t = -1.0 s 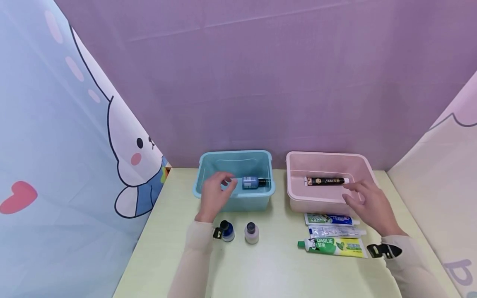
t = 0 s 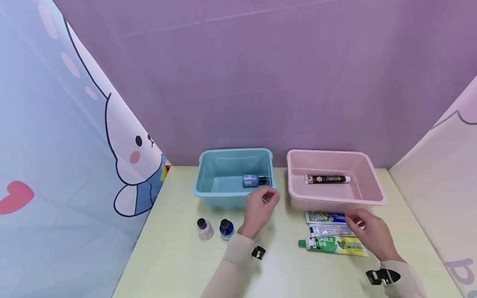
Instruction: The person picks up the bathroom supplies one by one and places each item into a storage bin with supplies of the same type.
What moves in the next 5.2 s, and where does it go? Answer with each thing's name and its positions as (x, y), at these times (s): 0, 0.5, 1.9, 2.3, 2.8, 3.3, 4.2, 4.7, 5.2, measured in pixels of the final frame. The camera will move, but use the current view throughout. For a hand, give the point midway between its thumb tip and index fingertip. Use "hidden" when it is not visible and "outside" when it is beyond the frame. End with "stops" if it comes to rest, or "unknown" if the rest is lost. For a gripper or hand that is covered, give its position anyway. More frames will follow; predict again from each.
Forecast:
white toothpaste tube: (336, 230) (336, 230) (336, 230) (336, 231) (336, 232) (335, 230) (336, 222) (336, 219) (336, 216)
left hand: (278, 194) (290, 198) (291, 187) stops
right hand: (346, 219) (342, 226) (345, 234) (345, 234) (345, 234) (344, 231) (346, 224) (346, 220) (348, 218)

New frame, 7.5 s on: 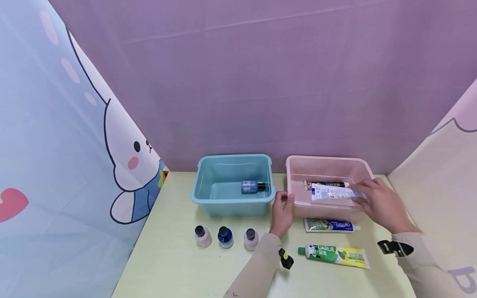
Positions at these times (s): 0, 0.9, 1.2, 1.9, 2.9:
white toothpaste tube: (338, 193) (332, 181) (331, 179) (326, 178) (321, 182)
right hand: (350, 194) (346, 181) (344, 179) (336, 178) (332, 183)

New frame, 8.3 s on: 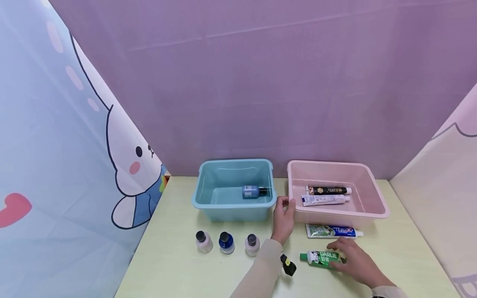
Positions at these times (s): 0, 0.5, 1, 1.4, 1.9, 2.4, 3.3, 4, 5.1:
green and yellow Darlie toothpaste tube: (337, 261) (337, 260) (337, 261) (337, 261) (337, 261) (337, 260) (341, 254) (344, 246) (348, 236)
right hand: (326, 259) (326, 262) (326, 263) (326, 263) (326, 263) (327, 263) (331, 255) (336, 248) (339, 237)

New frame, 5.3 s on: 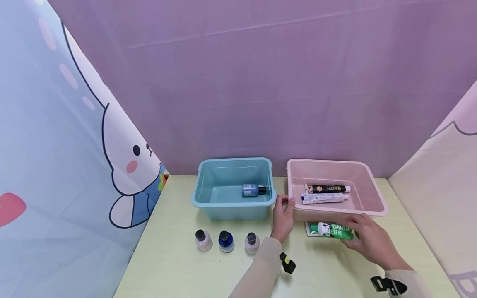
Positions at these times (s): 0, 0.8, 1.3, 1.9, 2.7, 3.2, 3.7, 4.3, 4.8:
green and yellow Darlie toothpaste tube: (348, 233) (350, 224) (352, 218) (349, 210) (344, 196) (340, 187) (337, 182) (331, 181) (329, 181)
right hand: (340, 233) (343, 224) (343, 219) (340, 210) (336, 197) (332, 190) (331, 185) (326, 185) (324, 185)

